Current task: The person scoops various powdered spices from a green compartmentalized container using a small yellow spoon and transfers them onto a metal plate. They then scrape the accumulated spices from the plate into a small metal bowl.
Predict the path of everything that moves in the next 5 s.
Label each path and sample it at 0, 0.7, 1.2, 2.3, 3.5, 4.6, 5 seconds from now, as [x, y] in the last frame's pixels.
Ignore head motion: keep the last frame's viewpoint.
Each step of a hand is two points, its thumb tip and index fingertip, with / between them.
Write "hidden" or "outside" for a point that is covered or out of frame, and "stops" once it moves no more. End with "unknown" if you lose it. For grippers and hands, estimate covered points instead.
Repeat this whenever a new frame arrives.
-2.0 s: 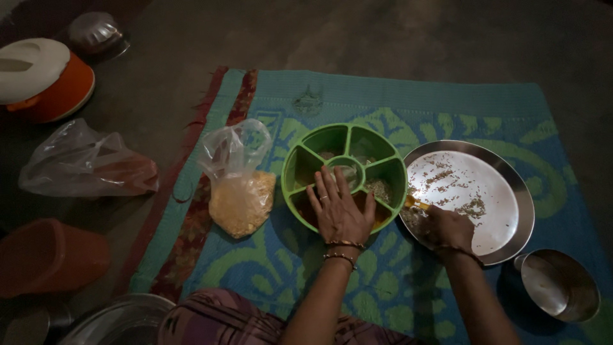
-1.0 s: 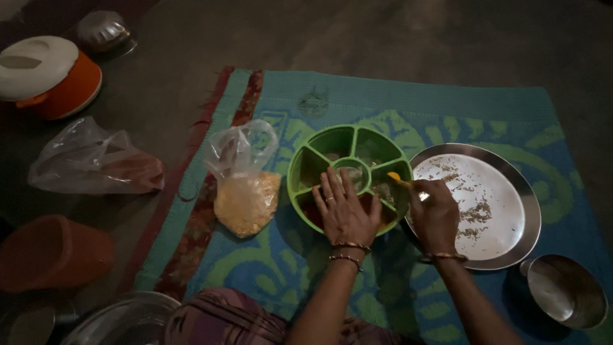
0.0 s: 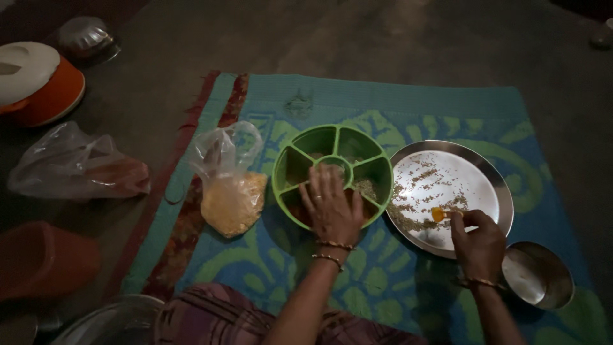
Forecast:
small yellow spoon: [444, 215] [430, 223] [423, 211] [438, 201] [383, 188] [399, 185] [410, 203]
left hand: [356, 189]/[331, 164] [401, 237]/[396, 205] [416, 227]/[403, 203] [402, 210]/[403, 173] [374, 190]/[353, 163] stops
right hand: [455, 213]/[461, 216] [442, 212]/[447, 220] [433, 207]/[434, 214] [460, 198]/[455, 210] [395, 198]/[396, 192] [401, 204]/[403, 194] [421, 218]/[417, 209]

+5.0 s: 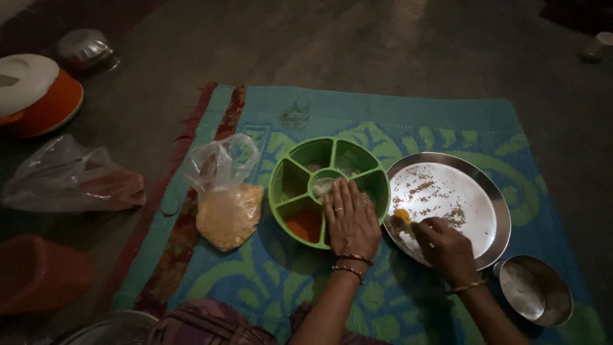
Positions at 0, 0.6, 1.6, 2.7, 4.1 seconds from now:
small yellow spoon: [405, 218] [399, 209] [424, 227] [429, 220] [379, 199]
left hand: [368, 205]/[348, 178] [367, 205]/[347, 177] [398, 260]/[389, 209] [416, 235]/[421, 204] [367, 211]/[351, 180]
right hand: [416, 233]/[412, 224] [411, 229]/[408, 219] [433, 221]/[440, 228] [446, 221]/[444, 223] [397, 214]/[398, 209]

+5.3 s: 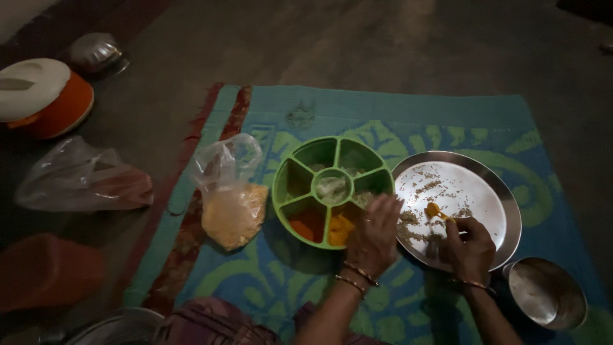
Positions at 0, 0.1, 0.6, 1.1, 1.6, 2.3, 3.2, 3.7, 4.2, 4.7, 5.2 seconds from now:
small yellow spoon: [438, 212] [435, 213] [417, 214] [432, 219] [420, 229] [435, 226] [387, 194] [381, 199] [412, 196] [441, 222] [454, 234]
left hand: [384, 229]/[398, 200] [401, 240]/[417, 213] [403, 243]/[389, 204] [410, 259]/[393, 211] [421, 255]/[392, 214] [422, 228]/[426, 207] [372, 210]/[364, 183] [373, 206]/[364, 182] [371, 215]/[364, 182] [374, 214]/[369, 184] [377, 215]/[373, 185]
right hand: [449, 224]/[453, 225] [446, 223]/[451, 224] [433, 226]/[436, 223] [442, 228]/[448, 228] [433, 236]/[437, 239] [447, 234]/[447, 238] [399, 206]/[404, 205] [397, 213]/[399, 209] [428, 209]/[431, 207] [456, 229]/[462, 230] [461, 235]/[470, 241]

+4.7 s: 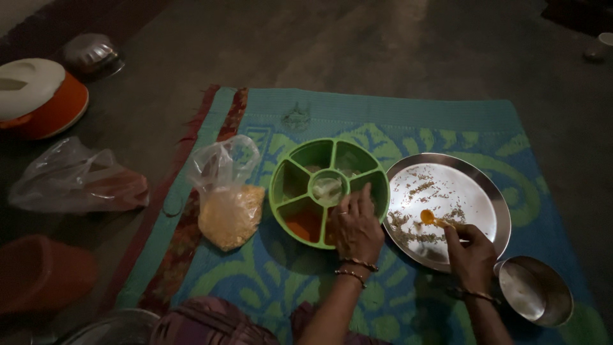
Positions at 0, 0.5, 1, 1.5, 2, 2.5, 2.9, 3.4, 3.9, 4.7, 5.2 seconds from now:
small yellow spoon: [434, 220] [446, 231] [424, 238] [405, 228] [403, 222] [409, 199] [382, 197] [384, 193] [421, 218] [398, 216] [402, 213]
right hand: [449, 227]/[454, 228] [453, 233]/[462, 239] [432, 237]/[439, 240] [417, 228]/[423, 232] [421, 225]/[419, 231] [427, 204]/[428, 212] [392, 206]/[396, 204] [400, 203]/[404, 199] [429, 220]/[435, 225] [411, 220]/[413, 224] [413, 237]/[416, 224]

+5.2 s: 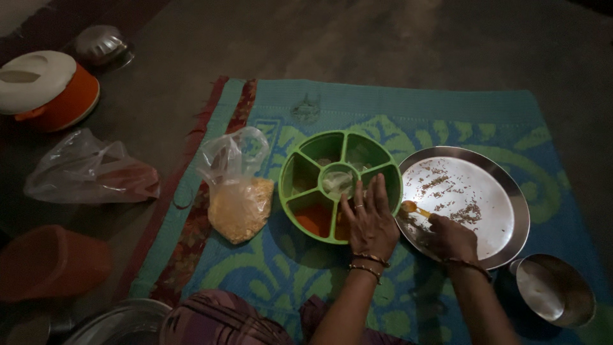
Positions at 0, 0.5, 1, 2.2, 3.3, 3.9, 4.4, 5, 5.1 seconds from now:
small yellow spoon: [416, 209] [406, 190] [391, 196] [458, 185] [417, 203] [410, 217] [433, 218] [433, 226] [435, 224]
left hand: [386, 209]/[377, 174] [389, 210]/[377, 175] [390, 206]/[378, 175] [394, 211]/[377, 175] [386, 210]/[381, 177] [389, 209]/[379, 174] [388, 213]/[380, 177] [422, 254]/[418, 220] [424, 256]/[423, 218]
right hand: [427, 233]/[430, 221] [425, 196]/[424, 202] [400, 207]/[399, 202] [466, 193]/[469, 192] [428, 210]/[431, 207] [422, 228]/[420, 224] [444, 225]/[449, 222] [444, 232]/[450, 235] [446, 231]/[452, 233]

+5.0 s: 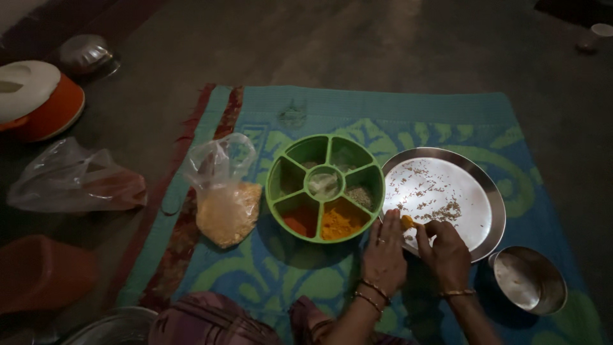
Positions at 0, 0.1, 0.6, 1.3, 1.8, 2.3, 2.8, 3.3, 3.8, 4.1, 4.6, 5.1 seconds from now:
small yellow spoon: [411, 223] [412, 222] [426, 216] [450, 201] [466, 176] [410, 185] [393, 184] [373, 203] stops
round steel plate: [442, 206] [442, 206] [443, 205] [449, 200] [469, 164] [363, 127] [327, 133] [340, 125] [355, 119] [358, 125] [342, 119] [338, 117]
left hand: [400, 250]/[396, 218] [402, 252]/[401, 216] [389, 220]/[385, 219] [406, 223]/[404, 209] [421, 196]/[415, 183] [331, 169]/[318, 156] [308, 177]/[285, 165] [315, 177]/[295, 170] [326, 173]/[307, 164] [309, 163]/[314, 158] [303, 166]/[300, 155] [303, 169]/[301, 161]
right hand: [419, 228]/[425, 231] [421, 227]/[427, 229] [439, 222]/[444, 224] [465, 210]/[468, 213] [490, 191]/[491, 193] [430, 193]/[430, 197] [403, 200]/[405, 205] [393, 173]/[394, 176] [394, 158]/[387, 163] [402, 159]/[394, 166] [398, 140]/[396, 141] [390, 154]/[408, 130]

